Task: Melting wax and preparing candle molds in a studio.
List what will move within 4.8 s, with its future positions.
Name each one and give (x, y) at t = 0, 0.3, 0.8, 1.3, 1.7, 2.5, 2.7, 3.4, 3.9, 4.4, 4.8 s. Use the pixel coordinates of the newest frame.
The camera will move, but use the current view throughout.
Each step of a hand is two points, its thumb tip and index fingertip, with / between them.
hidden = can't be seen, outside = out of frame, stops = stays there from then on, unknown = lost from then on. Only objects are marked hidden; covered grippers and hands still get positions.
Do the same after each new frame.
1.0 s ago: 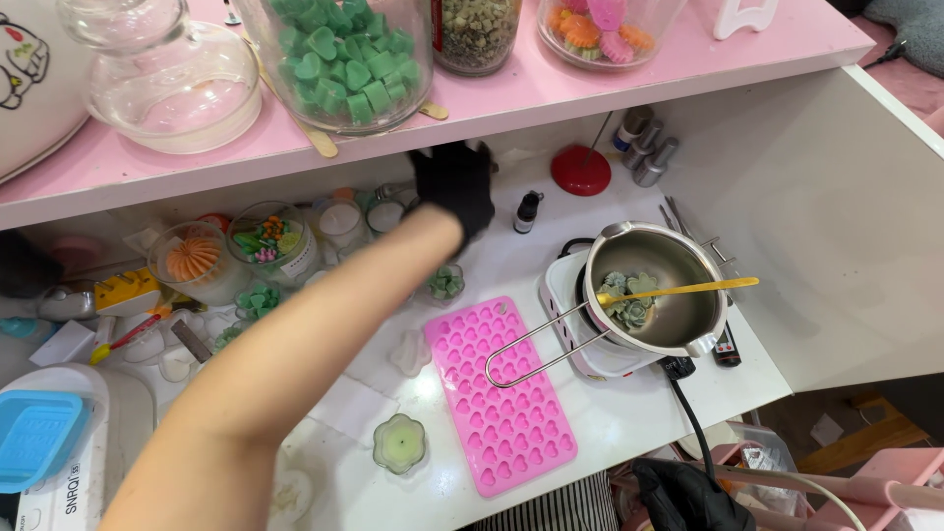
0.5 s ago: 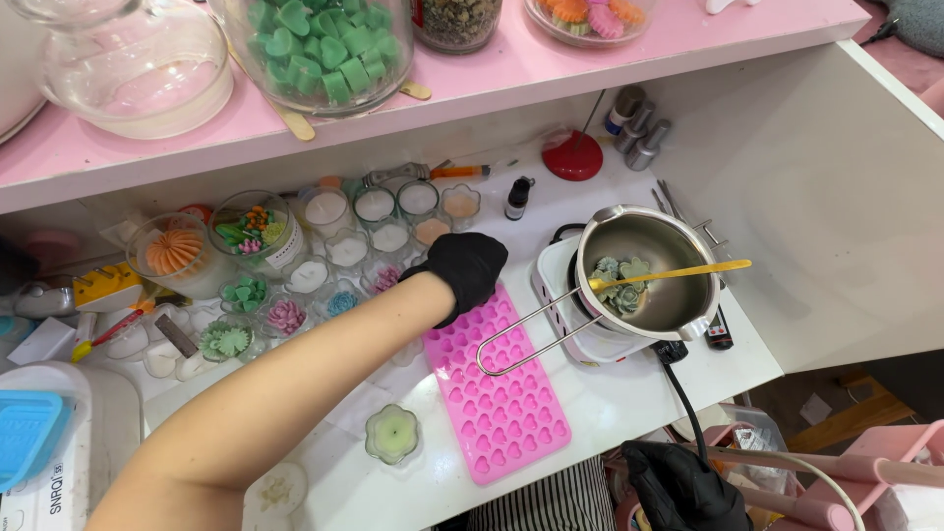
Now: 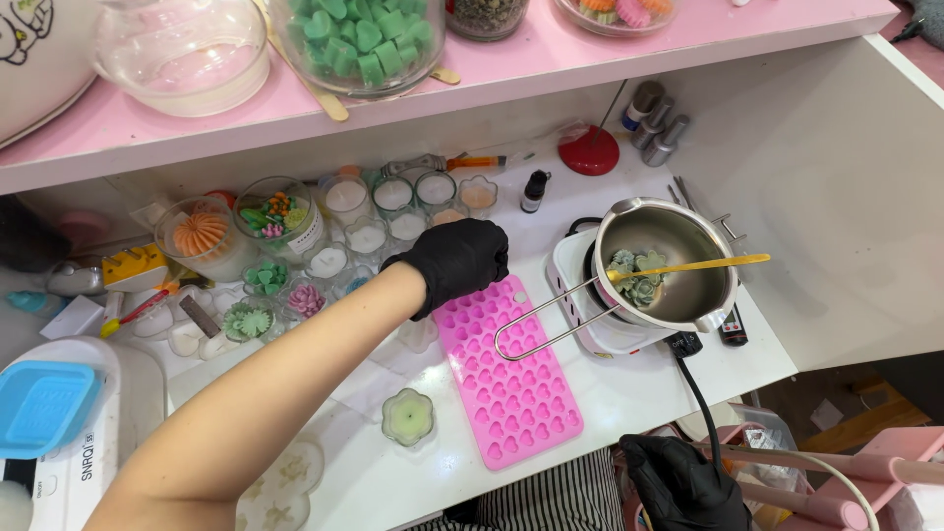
long gold spoon: (689, 265) (689, 265) (689, 265) (689, 265) (681, 257) (702, 264) (727, 273) (733, 273) (733, 273) hidden hidden
left hand: (499, 273)/(493, 266) (514, 309)/(515, 289) (521, 287)/(521, 280) (582, 140)/(570, 121) (606, 366)/(608, 280) (595, 337)/(598, 268) (594, 336)/(600, 261) (597, 354)/(634, 259) outside/(727, 507) outside outside
right hand: (641, 508)/(638, 481) (619, 464)/(615, 436) (628, 456)/(621, 438) (718, 389)/(712, 372) (772, 231)/(769, 224) (706, 249)/(693, 235) (747, 277)/(729, 256) (842, 476)/(856, 429) outside outside outside

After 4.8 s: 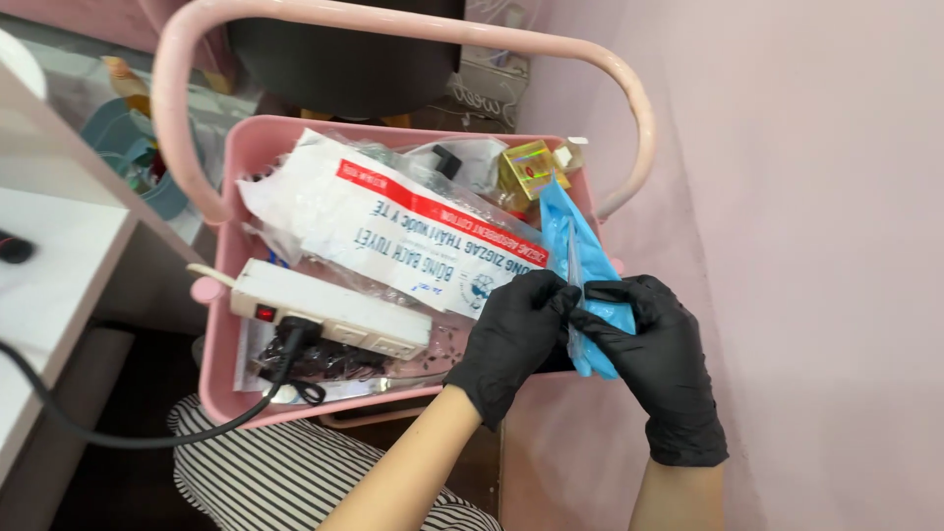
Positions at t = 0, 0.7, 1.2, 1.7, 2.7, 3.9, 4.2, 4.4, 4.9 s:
blue and clear plastic bag: (584, 280) (596, 276) (596, 277) (588, 278) (595, 283) (577, 292) (567, 288) stops
left hand: (572, 293)/(572, 301) (570, 311)/(580, 279) (582, 312)/(592, 269) (554, 314)/(538, 310) (547, 316)/(551, 305) (556, 290)/(559, 263) (572, 314)/(556, 309) (563, 319)/(547, 319) (559, 328)/(544, 328)
right hand: (588, 315)/(595, 294) (631, 300)/(642, 290) (615, 305)/(649, 264) (630, 289)/(651, 262) (649, 284)/(656, 266) (599, 346)/(592, 332) (593, 308)/(582, 287) (595, 293)/(579, 273) (566, 286)/(567, 268)

